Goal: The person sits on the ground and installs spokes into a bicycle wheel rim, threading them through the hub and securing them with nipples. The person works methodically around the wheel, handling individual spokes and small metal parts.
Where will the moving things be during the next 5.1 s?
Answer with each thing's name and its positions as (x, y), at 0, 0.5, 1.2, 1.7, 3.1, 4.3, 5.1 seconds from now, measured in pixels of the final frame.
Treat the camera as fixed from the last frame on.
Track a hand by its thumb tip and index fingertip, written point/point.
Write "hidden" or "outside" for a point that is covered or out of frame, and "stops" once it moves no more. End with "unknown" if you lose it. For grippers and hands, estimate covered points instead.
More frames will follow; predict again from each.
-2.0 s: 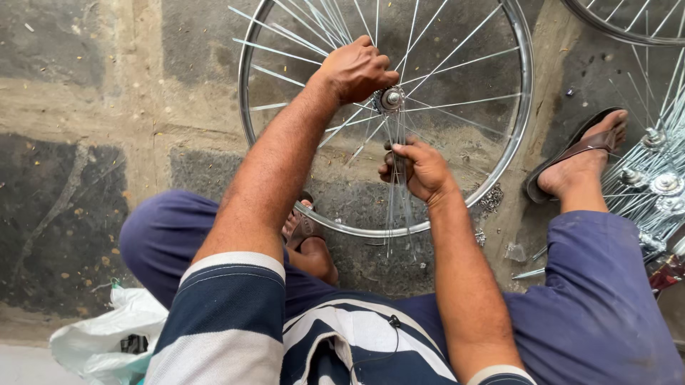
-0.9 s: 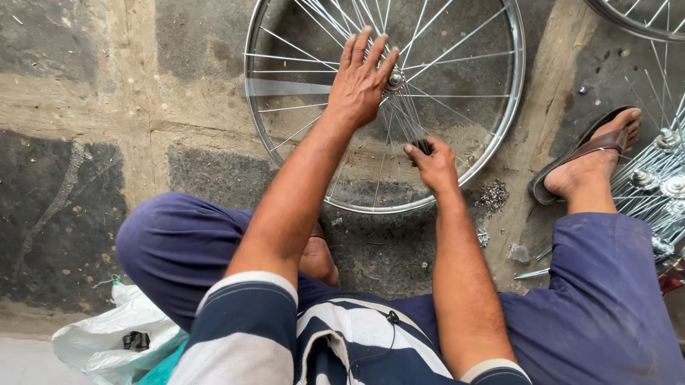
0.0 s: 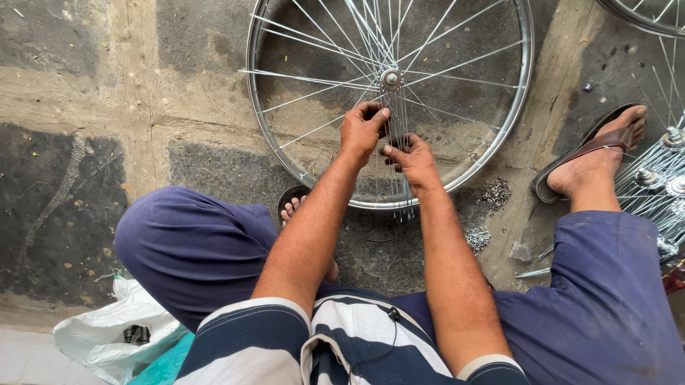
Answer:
spoked bicycle wheel: (390, 78) (387, 76) (388, 88) (382, 92) (386, 88) (383, 82) (398, 79)
left hand: (386, 110)/(385, 107) (371, 94)/(361, 97) (398, 57)/(382, 39) (382, 36)/(382, 44) (402, 35)/(395, 42) (401, 21)/(393, 33) (400, 125)/(379, 111)
right hand: (385, 150)/(392, 143) (407, 144)/(416, 146) (393, 172)/(394, 165) (399, 147)/(408, 144) (429, 105)/(442, 107) (380, 139)/(370, 151) (407, 121)/(406, 116)

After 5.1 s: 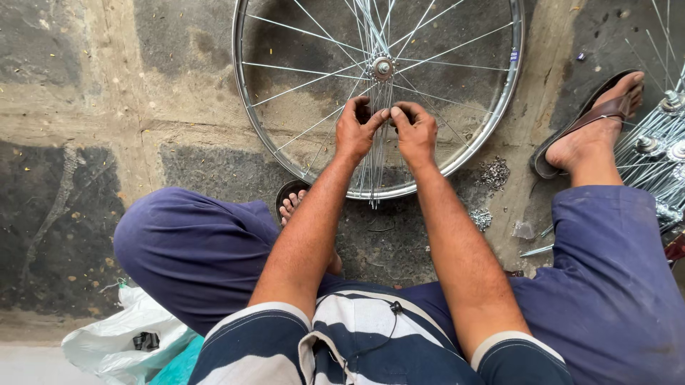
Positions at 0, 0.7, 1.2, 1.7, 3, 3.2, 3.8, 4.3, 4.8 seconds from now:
left hand: (387, 114)/(366, 102) (371, 129)/(360, 99) (377, 122)/(359, 96) (367, 109)/(364, 98) (373, 110)/(363, 96) (370, 104)/(367, 98) (363, 107)/(361, 107) (375, 121)/(369, 115) (373, 113)/(365, 110)
right hand: (393, 109)/(393, 104) (422, 135)/(430, 124) (408, 143)/(415, 144) (387, 106)/(387, 100) (376, 103)/(380, 99) (389, 99)/(386, 96) (379, 105)/(380, 101) (380, 102)/(380, 101) (414, 98)/(422, 83)

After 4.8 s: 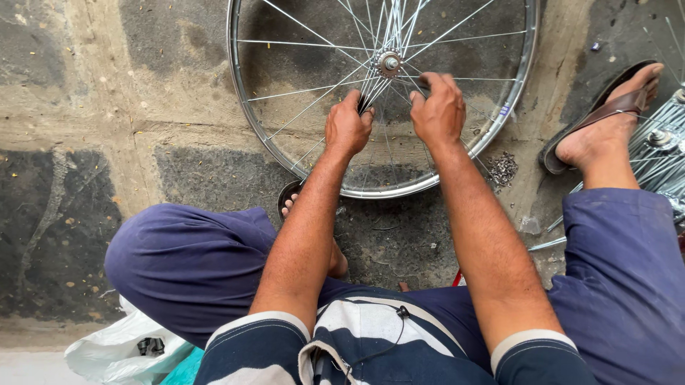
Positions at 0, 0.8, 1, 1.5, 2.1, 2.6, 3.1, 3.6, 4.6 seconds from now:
spoked bicycle wheel: (386, 62) (374, 58) (365, 104) (354, 117) (356, 117) (356, 117) (339, 113) (308, 80) (296, 86)
left hand: (372, 110)/(363, 107) (400, 132)/(397, 140) (392, 123)/(399, 129) (394, 140)/(384, 141) (396, 141)/(382, 139) (393, 141)/(375, 134) (397, 161)/(388, 157) (387, 155)/(379, 156) (392, 149)/(385, 148)
right hand: (414, 94)/(422, 79) (410, 167)/(402, 169) (396, 179)/(391, 179) (442, 153)/(445, 153) (442, 154)/(448, 155) (442, 156)/(447, 157) (428, 163)/(431, 154) (489, 170)/(496, 165) (493, 184)/(494, 174)

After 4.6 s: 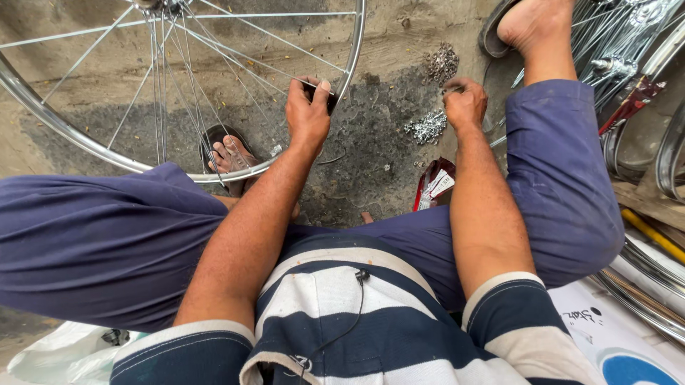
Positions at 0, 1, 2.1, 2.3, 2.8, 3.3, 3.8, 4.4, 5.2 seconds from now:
spoked bicycle wheel: (173, 21) (171, 22) (182, 32) (184, 32) (175, 18) (172, 1) (172, 2) stops
small metal spoke nipple: hidden hidden hidden hidden hidden hidden (438, 114) (346, 107) (347, 103)
right hand: (450, 98)/(450, 85) (418, 81)/(419, 79) (345, 99)/(360, 84) (346, 98)/(360, 86) (345, 105)/(346, 94) (445, 109)/(454, 108) (445, 108)/(451, 108) (347, 103)/(344, 104) (349, 103)/(345, 101)

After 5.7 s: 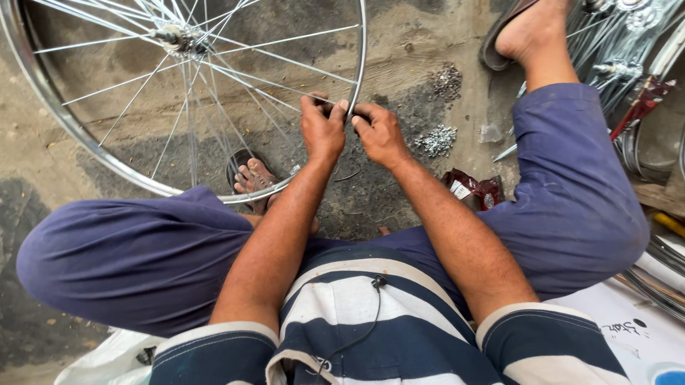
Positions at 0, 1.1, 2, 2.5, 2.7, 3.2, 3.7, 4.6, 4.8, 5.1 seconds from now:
left hand: (342, 104)/(323, 100) (348, 103)/(330, 93) (344, 103)/(324, 99) (334, 107)/(333, 109) (340, 107)/(333, 109) (336, 106)/(332, 109) (342, 105)/(334, 109) (354, 94)/(357, 82) (354, 102)/(357, 92) (357, 110)/(359, 100)
right hand: (355, 119)/(350, 110) (454, 67)/(460, 66) (366, 90)/(365, 87) (359, 91)/(359, 88) (358, 91)/(359, 88) (358, 92)/(357, 88) (359, 92)/(358, 89) (364, 104)/(359, 100) (365, 114)/(364, 103) (362, 118)/(361, 111)

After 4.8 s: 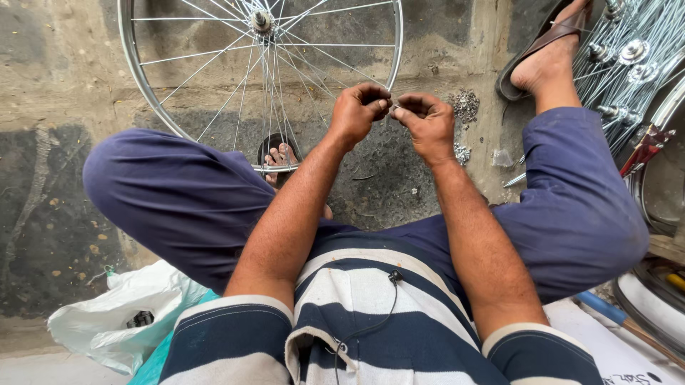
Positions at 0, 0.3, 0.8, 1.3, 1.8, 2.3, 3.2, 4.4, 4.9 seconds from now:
spoked bicycle wheel: (262, 27) (267, 23) (257, 31) (260, 39) (263, 44) (253, 29) (255, 20) (251, 35) (260, 34)
left hand: (386, 101)/(390, 94) (388, 109)/(391, 101) (356, 119)/(335, 108) (362, 112)/(354, 110) (364, 108)/(357, 107) (367, 115)/(353, 106) (373, 109)/(358, 97) (369, 110)/(351, 99) (360, 110)/(348, 104)
right hand: (397, 110)/(397, 101) (393, 114)/(393, 107) (380, 139)/(379, 131) (373, 140)/(382, 134) (376, 125)/(385, 122) (371, 129)/(371, 122) (474, 89)/(475, 84) (461, 151)/(462, 149) (444, 117)/(448, 115)

